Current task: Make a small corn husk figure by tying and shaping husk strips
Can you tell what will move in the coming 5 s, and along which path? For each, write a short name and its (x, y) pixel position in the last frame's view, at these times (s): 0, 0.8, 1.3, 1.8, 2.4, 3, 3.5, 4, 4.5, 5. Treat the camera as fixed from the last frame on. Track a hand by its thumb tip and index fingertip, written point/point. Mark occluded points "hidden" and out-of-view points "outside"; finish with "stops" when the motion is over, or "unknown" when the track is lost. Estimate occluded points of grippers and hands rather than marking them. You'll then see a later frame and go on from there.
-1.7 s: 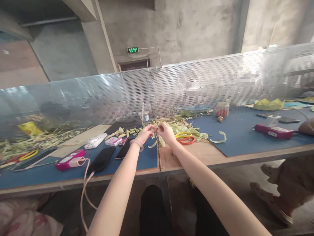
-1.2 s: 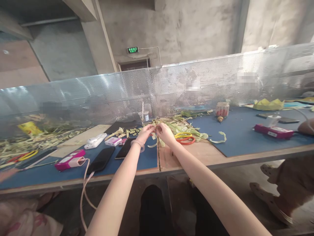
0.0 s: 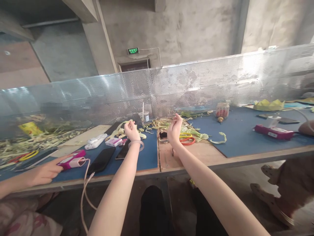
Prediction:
pale green corn husk figure: (130, 126) (147, 137) (147, 137) (150, 137) (149, 137) (147, 140) (148, 138) (150, 137) (151, 131) (154, 132)
black thread spool: (163, 135) (156, 129) (142, 121) (154, 130) (182, 117) (167, 103) (33, 95) outside hidden hidden
left hand: (133, 122)/(133, 122) (158, 130)/(157, 131) (140, 120)/(143, 123) (154, 129)/(153, 131) (155, 129)/(155, 135) (157, 133)/(156, 135) unknown
right hand: (174, 123)/(175, 114) (159, 132)/(157, 128) (163, 132)/(165, 135) (173, 125)/(171, 121) (180, 120)/(182, 121) (169, 110)/(174, 107) (77, 137)/(78, 122) (147, 122)/(141, 123) (163, 135)/(156, 132) (160, 132)/(158, 132)

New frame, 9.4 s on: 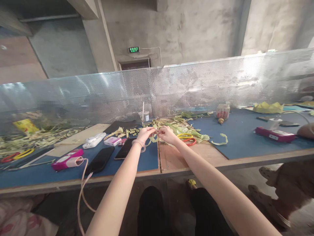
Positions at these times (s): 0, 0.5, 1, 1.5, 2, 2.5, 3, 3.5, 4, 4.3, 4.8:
left hand: (157, 129)/(157, 130) (157, 129)/(158, 131) (159, 132)/(158, 131) (160, 132)/(159, 131) (162, 135)/(160, 133) (162, 134)/(161, 133) (161, 134)/(161, 133) (158, 131)/(160, 131) (159, 132)/(159, 130) stops
right hand: (158, 134)/(159, 137) (161, 131)/(158, 131) (162, 132)/(159, 130) (161, 131)/(158, 130) (160, 129)/(160, 131) (161, 128)/(162, 130) (161, 128)/(161, 130) (163, 130)/(160, 130) stops

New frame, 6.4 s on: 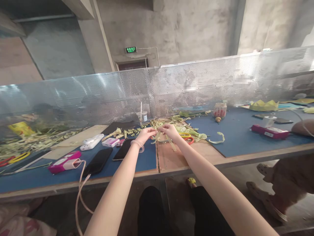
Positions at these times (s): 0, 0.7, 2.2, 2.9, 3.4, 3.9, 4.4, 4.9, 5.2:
right hand: (159, 128)/(161, 131) (157, 129)/(160, 130) (157, 133)/(155, 131) (156, 138)/(155, 129) (156, 130)/(156, 132) stops

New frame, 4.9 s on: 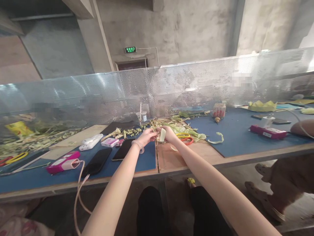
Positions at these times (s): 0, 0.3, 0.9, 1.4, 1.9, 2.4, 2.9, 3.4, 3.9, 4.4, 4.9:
pale green corn husk figure: (161, 134) (161, 135) (156, 132) (156, 132) (156, 132) (154, 131) (154, 132) (158, 131) (158, 132) (159, 132) (156, 130)
left hand: (159, 133)/(158, 133) (159, 132)/(158, 133) (156, 130)/(154, 131) (157, 131)/(156, 129) (157, 130)/(156, 129) (156, 130)/(155, 129) (153, 130)/(151, 130) (157, 132)/(155, 131) (158, 133)/(158, 132) (159, 133)/(157, 132) (152, 129)/(150, 131)
right hand: (156, 128)/(159, 133) (156, 128)/(157, 134) (159, 123)/(157, 134) (159, 124)/(157, 133) (159, 127)/(157, 134) (156, 129)/(156, 136) (157, 132)/(155, 134) (158, 127)/(158, 129) (158, 126)/(157, 128) (158, 126)/(158, 130) (162, 128)/(159, 125)

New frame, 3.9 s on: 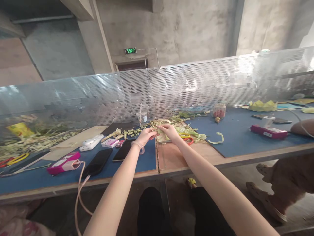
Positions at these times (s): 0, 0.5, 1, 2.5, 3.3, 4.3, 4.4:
left hand: (158, 133)/(158, 132) (159, 133)/(158, 133) (153, 129)/(150, 131) (158, 133)/(155, 135) (158, 134)/(156, 135) (154, 129)/(155, 131) (153, 127)/(153, 129)
right hand: (158, 127)/(157, 129) (158, 126)/(158, 131) (162, 128)/(159, 126) (158, 131)/(161, 134) (157, 130)/(157, 133) (162, 122)/(160, 128) (166, 120)/(162, 127)

